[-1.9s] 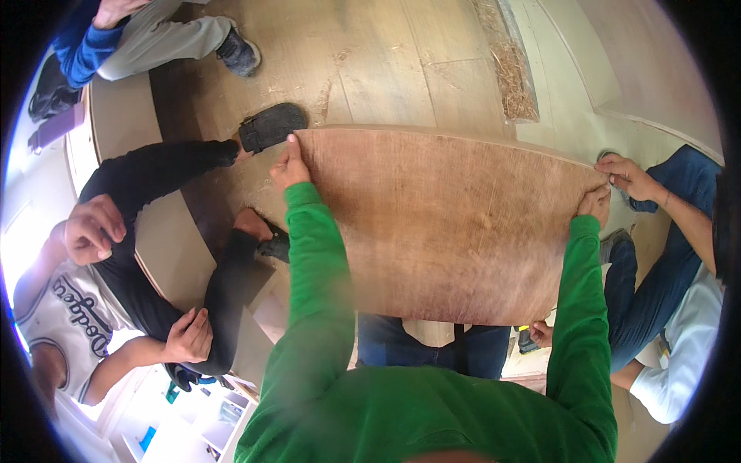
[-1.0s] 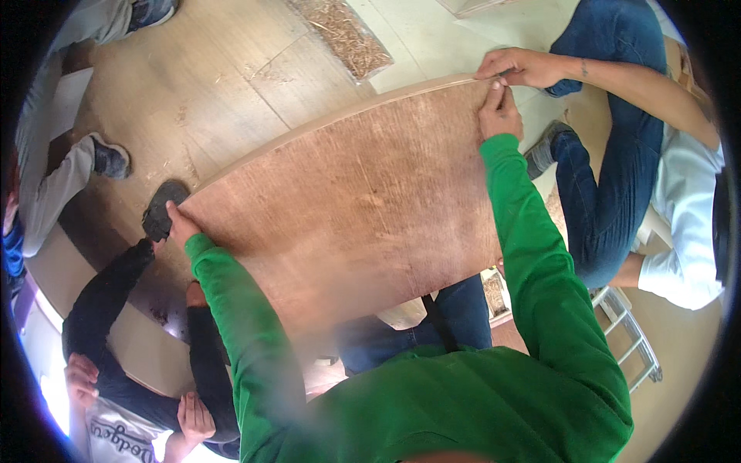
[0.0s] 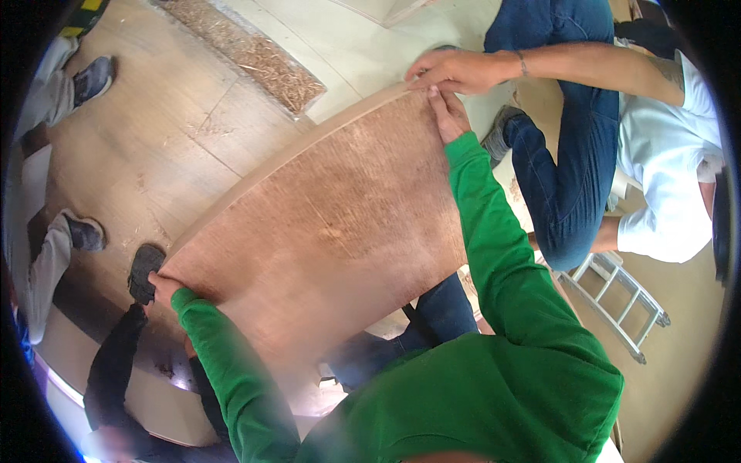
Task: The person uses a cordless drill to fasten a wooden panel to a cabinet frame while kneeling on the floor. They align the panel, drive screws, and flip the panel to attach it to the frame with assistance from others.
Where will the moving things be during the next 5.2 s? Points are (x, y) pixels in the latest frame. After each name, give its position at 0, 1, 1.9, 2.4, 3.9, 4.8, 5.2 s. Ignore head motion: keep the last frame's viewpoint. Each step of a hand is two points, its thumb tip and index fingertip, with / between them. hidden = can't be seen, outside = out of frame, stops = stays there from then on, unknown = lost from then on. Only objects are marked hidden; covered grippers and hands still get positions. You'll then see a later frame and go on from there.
plywood panel with one white face: (329, 226) (336, 227) (326, 235) (324, 247) (323, 240) (321, 232) (325, 251)
left hand: (148, 269)/(163, 280) (152, 272)/(164, 276) (161, 286)/(167, 285) (256, 337)/(246, 332) (237, 320)/(232, 316) (227, 323)/(230, 312) (261, 341)/(255, 335)
right hand: (433, 84)/(426, 81) (433, 101)/(432, 89) (441, 103)/(442, 91) (463, 208)/(471, 194) (468, 210)/(458, 203) (464, 208)/(461, 196) (461, 196)/(458, 188)

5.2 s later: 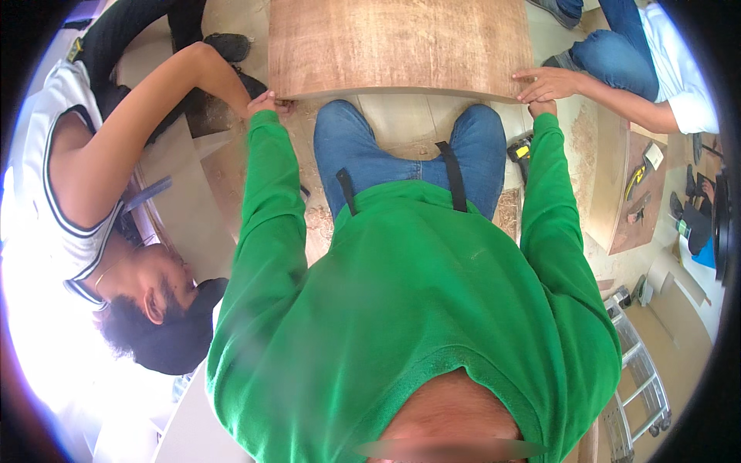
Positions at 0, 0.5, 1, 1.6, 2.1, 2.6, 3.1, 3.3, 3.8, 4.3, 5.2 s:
plywood panel with one white face: (399, 29) (398, 16) (403, 8) (408, 19) (403, 6) (398, 36) (393, 24) (396, 20) (397, 22) (388, 26) (400, 32)
left hand: (272, 92)/(272, 89) (276, 92)/(272, 91) (260, 60)/(251, 61) outside outside (369, 81)/(370, 86) (385, 76)/(377, 79) (385, 79)/(378, 76) (377, 82)/(367, 81) (377, 79)/(369, 81) (360, 63)/(349, 62)
right hand: (526, 94)/(525, 89) (527, 98)/(529, 101) (524, 100)/(519, 106) outside outside (516, 4)/(528, 7) (523, 71)/(532, 71) (523, 75)/(533, 75) (519, 76)/(533, 83) (475, 108)/(497, 105) (442, 135)/(459, 145)

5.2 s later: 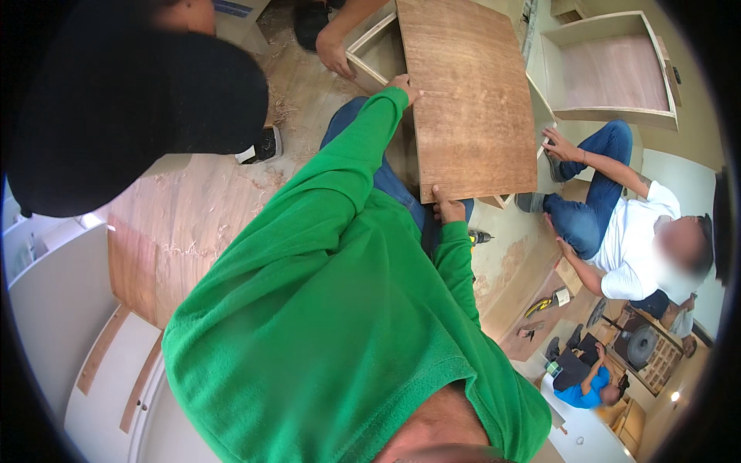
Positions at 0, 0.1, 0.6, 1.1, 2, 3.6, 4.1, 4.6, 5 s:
plywood panel with one white face: (469, 98) (471, 96) (464, 94) (509, 97) (568, 21) hidden (546, 359) (539, 346) (536, 337)
rectangular wooden cabinet frame: (452, 113) (452, 113) (452, 113) (452, 113) (452, 113) (502, 64) (492, 61) stops
left hand: (422, 92)/(412, 85) (424, 100)/(412, 101) (401, 138)/(391, 138) (466, 89)/(446, 97) (403, 128)/(395, 130) (387, 26)/(377, 19) (357, 88)/(347, 87) (358, 119)/(350, 113) (351, 117)/(344, 110)
right hand: (433, 186)/(435, 203) (437, 186)/(435, 202) (418, 179)/(410, 186) (521, 180)/(557, 174) (595, 44)/(606, 46) unknown

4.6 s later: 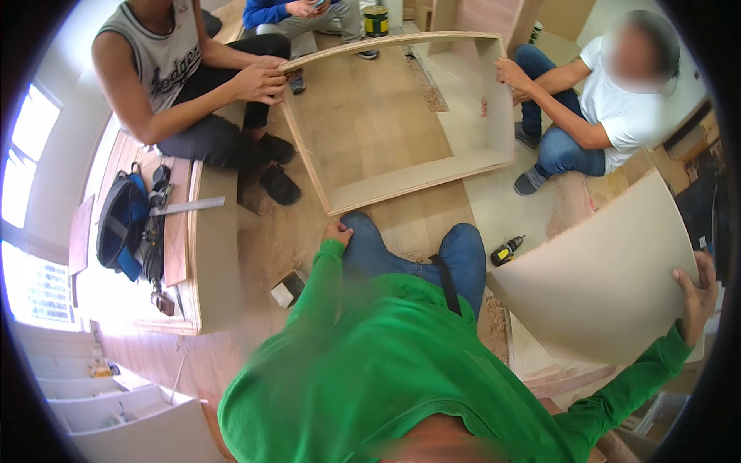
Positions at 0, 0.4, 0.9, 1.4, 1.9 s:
left hand: (351, 230)/(344, 229) (346, 232)/(338, 230) (345, 231)/(338, 231) (343, 229)/(336, 230) (343, 221)/(330, 221)
right hand: (681, 271)/(688, 262) (651, 271)/(659, 269) (648, 266)/(655, 267) stops

